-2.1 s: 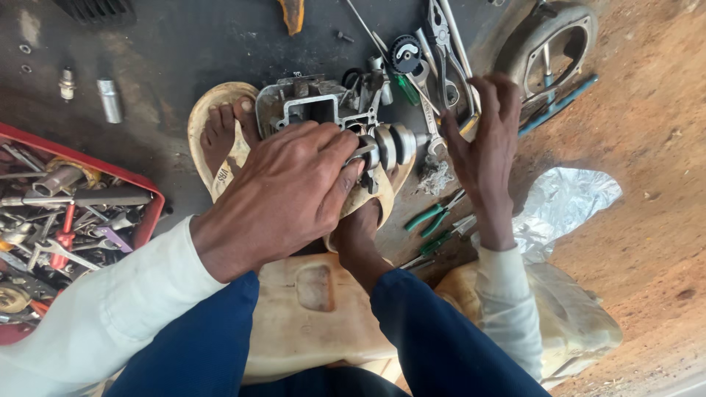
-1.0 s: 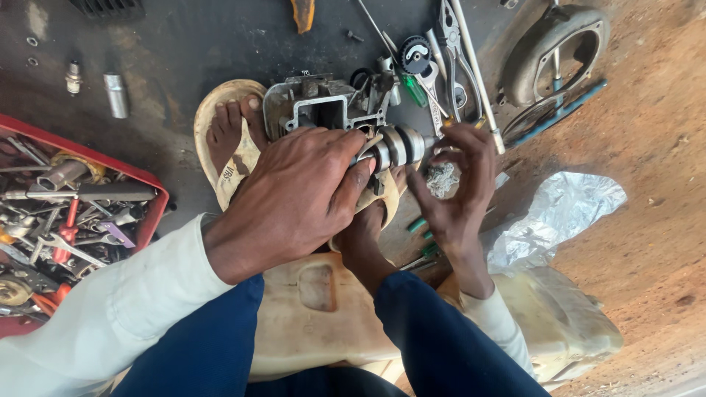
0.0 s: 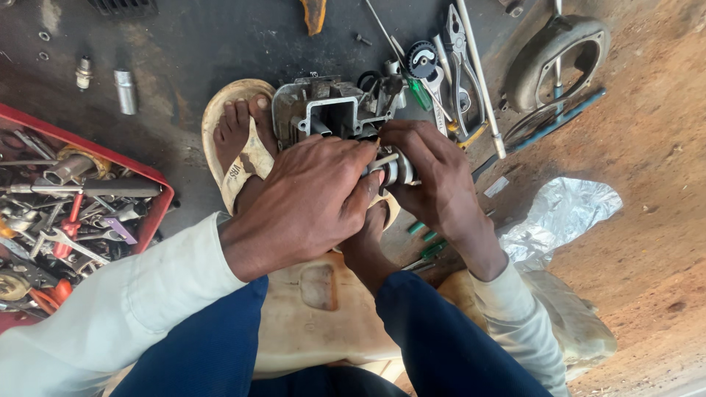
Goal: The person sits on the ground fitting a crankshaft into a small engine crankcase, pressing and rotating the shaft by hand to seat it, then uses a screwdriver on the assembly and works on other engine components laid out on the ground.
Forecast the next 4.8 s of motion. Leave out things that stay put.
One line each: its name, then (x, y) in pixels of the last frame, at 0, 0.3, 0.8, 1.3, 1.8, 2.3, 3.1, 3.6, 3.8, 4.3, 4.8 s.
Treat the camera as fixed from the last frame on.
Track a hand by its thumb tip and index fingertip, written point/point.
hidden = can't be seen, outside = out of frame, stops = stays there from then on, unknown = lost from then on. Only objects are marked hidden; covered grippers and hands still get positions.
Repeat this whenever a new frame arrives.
steel crankshaft with bearings: (392, 165) (392, 161) (390, 161) (389, 169) (390, 170) (383, 166) (398, 147) (400, 127) (401, 126) stops
aluminium engine crankcase: (327, 115) (328, 115) (327, 114) (328, 114) (329, 114) (326, 114) (328, 113) (325, 104) stops
long T-handle socket wrench: (472, 44) (472, 44) (472, 44) (472, 44) (472, 44) (472, 44) (465, 34) (468, 49) (480, 50) (502, 164) (480, 264)
left hand: (377, 179)/(364, 171) (376, 176)/(362, 168) (383, 167)/(371, 154) (377, 179)/(366, 168) (376, 181)/(367, 168) (370, 175)/(357, 169) (373, 167)/(365, 157) (369, 145)/(359, 143) (369, 146)/(360, 141) (372, 141)/(368, 129) (373, 137)/(367, 127)
right hand: (391, 179)/(384, 138) (387, 179)/(383, 127) (383, 182)/(375, 128) (385, 185)/(374, 136) (402, 177)/(374, 135) (392, 174)/(370, 134) (457, 106)/(470, 79) (469, 93)/(468, 94) (498, 99)/(473, 115) (465, 197)/(461, 183) (382, 167)/(363, 150)

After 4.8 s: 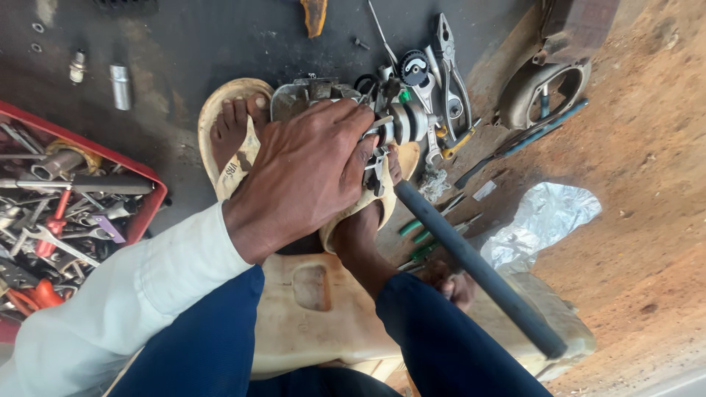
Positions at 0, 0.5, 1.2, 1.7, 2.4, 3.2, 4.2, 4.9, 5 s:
long T-handle socket wrench: (469, 265) (419, 223) (514, 293) (501, 301) (432, 227) (542, 290) (499, 264) (420, 216) (446, 240)
left hand: (369, 138)/(363, 129) (368, 139)/(361, 134) (366, 139)/(365, 117) (366, 143)/(367, 116) (366, 141)/(364, 123) (365, 140)/(363, 121) (367, 140)/(362, 127) (364, 154)/(356, 142) (364, 142)/(361, 127)

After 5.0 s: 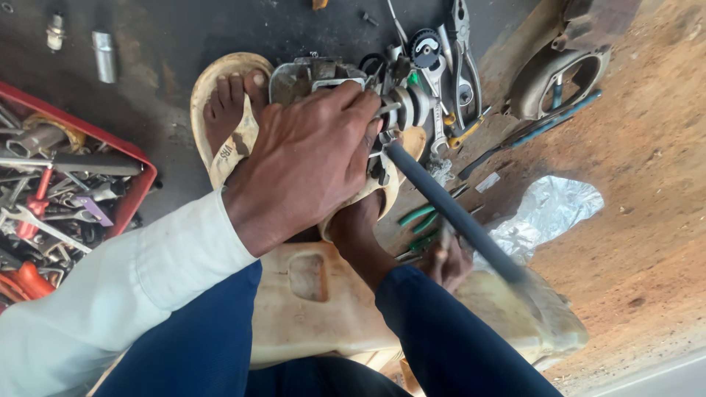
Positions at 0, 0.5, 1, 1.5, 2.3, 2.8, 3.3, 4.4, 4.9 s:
steel crankshaft with bearings: (402, 108) (400, 112) (397, 113) (398, 113) (394, 119) (387, 143) (369, 154) (343, 139) (345, 140)
aluminium engine crankcase: (323, 82) (324, 84) (324, 82) (325, 83) (325, 82) (328, 100) (320, 107) (301, 106) (304, 105)
long T-handle socket wrench: (447, 232) (457, 233) (418, 196) (424, 207) (416, 197) (505, 77) (475, 9) (482, 32) (482, 32)
left hand: (368, 128)/(365, 111) (363, 134)/(360, 118) (365, 129)/(358, 116) (368, 129)/(363, 115) (366, 133)/(363, 116) (343, 166)/(358, 149) (318, 185)/(346, 155) (309, 157)/(321, 134) (314, 155)/(326, 132)
right hand: (365, 159)/(360, 143) (372, 160)/(363, 144) (372, 162)/(353, 147) (373, 157)/(358, 139) (371, 165)/(354, 148) (451, 130)/(446, 129) (471, 95)/(477, 70) (369, 151)/(370, 120) (374, 151)/(378, 120)

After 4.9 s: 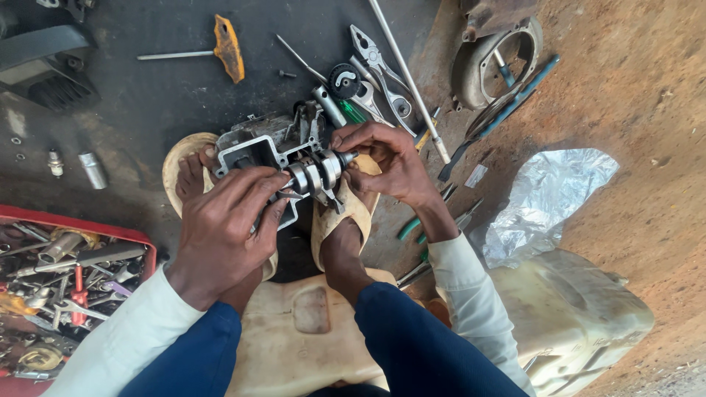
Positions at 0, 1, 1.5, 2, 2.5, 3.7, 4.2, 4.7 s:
steel crankshaft with bearings: (311, 178) (320, 176) (329, 176) (332, 173) stops
aluminium engine crankcase: (265, 158) (284, 166) (293, 163) (294, 163) (299, 163) stops
left hand: (281, 200)/(284, 178) (264, 218)/(253, 190) (284, 215)/(277, 181) (275, 217)/(272, 188) (287, 222)/(281, 191) (293, 208)/(279, 185) (287, 211)/(285, 193) (296, 209)/(285, 186)
right hand: (348, 178)/(341, 150) (364, 178)/(361, 152) (374, 179)/(369, 152) (378, 178)/(372, 149) stops

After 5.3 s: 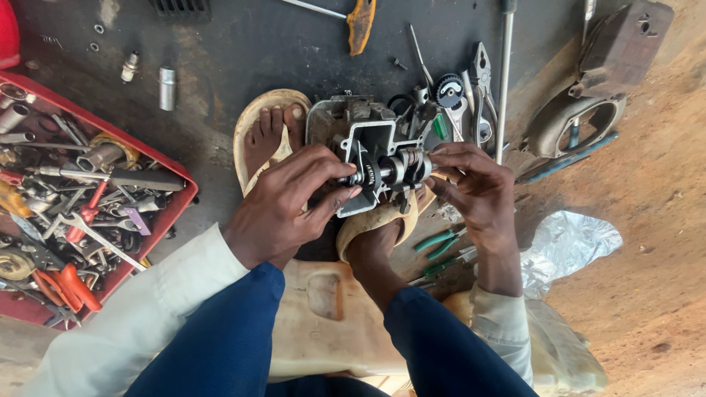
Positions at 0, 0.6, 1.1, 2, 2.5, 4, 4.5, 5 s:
steel crankshaft with bearings: (397, 169) (397, 166) (396, 167) (351, 185) (338, 197) (330, 163) (349, 182) (351, 191)
aluminium engine crankcase: (364, 148) (365, 145) (364, 147) (326, 160) (318, 168) (322, 129) (338, 147) (336, 151)
left hand: (354, 193)/(348, 173) (350, 193)/(351, 165) (362, 188)/(337, 167) (292, 212)/(294, 191) (275, 219)/(281, 198) (308, 165)/(322, 142) (335, 209)/(350, 187) (334, 212)/(355, 176)
right hand: (429, 185)/(436, 157) (431, 181)/(435, 156) (430, 172)/(433, 158) (387, 201)/(393, 171) (374, 212)/(387, 179) (346, 198)/(350, 167) (377, 205)/(380, 178) (374, 206)/(390, 182)

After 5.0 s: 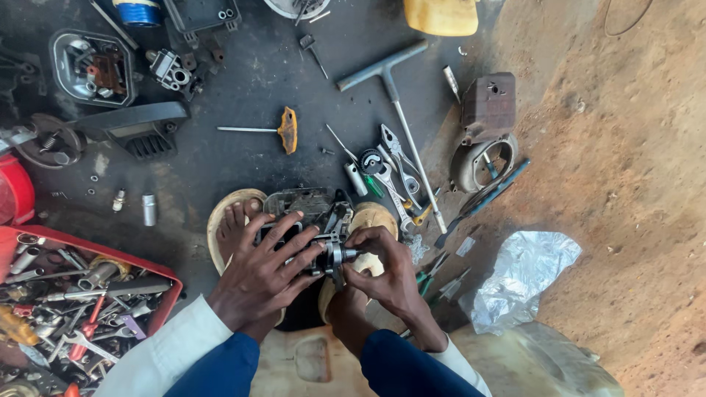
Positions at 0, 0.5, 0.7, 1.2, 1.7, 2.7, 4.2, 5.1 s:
steel crankshaft with bearings: (322, 257) (323, 254) (324, 254) (325, 253) (327, 253) (329, 246) (336, 243) (344, 235)
aluminium engine crankcase: (302, 225) (302, 222) (302, 221) (303, 221) (303, 221) (305, 220) (311, 228) (319, 221)
left hand: (311, 280)/(321, 243) (312, 278)/(320, 243) (311, 278)/(319, 245) (311, 279)/(320, 247) (315, 277)/(322, 246) (321, 273)/(323, 236) (313, 269)/(307, 245) (321, 267)/(325, 229)
right hand: (347, 266)/(356, 241) (344, 269)/(348, 242) (345, 268)/(348, 243) (346, 268)/(349, 247) (354, 266)/(350, 240) (357, 253)/(357, 238) (369, 252)/(368, 232) (384, 235)/(385, 218)

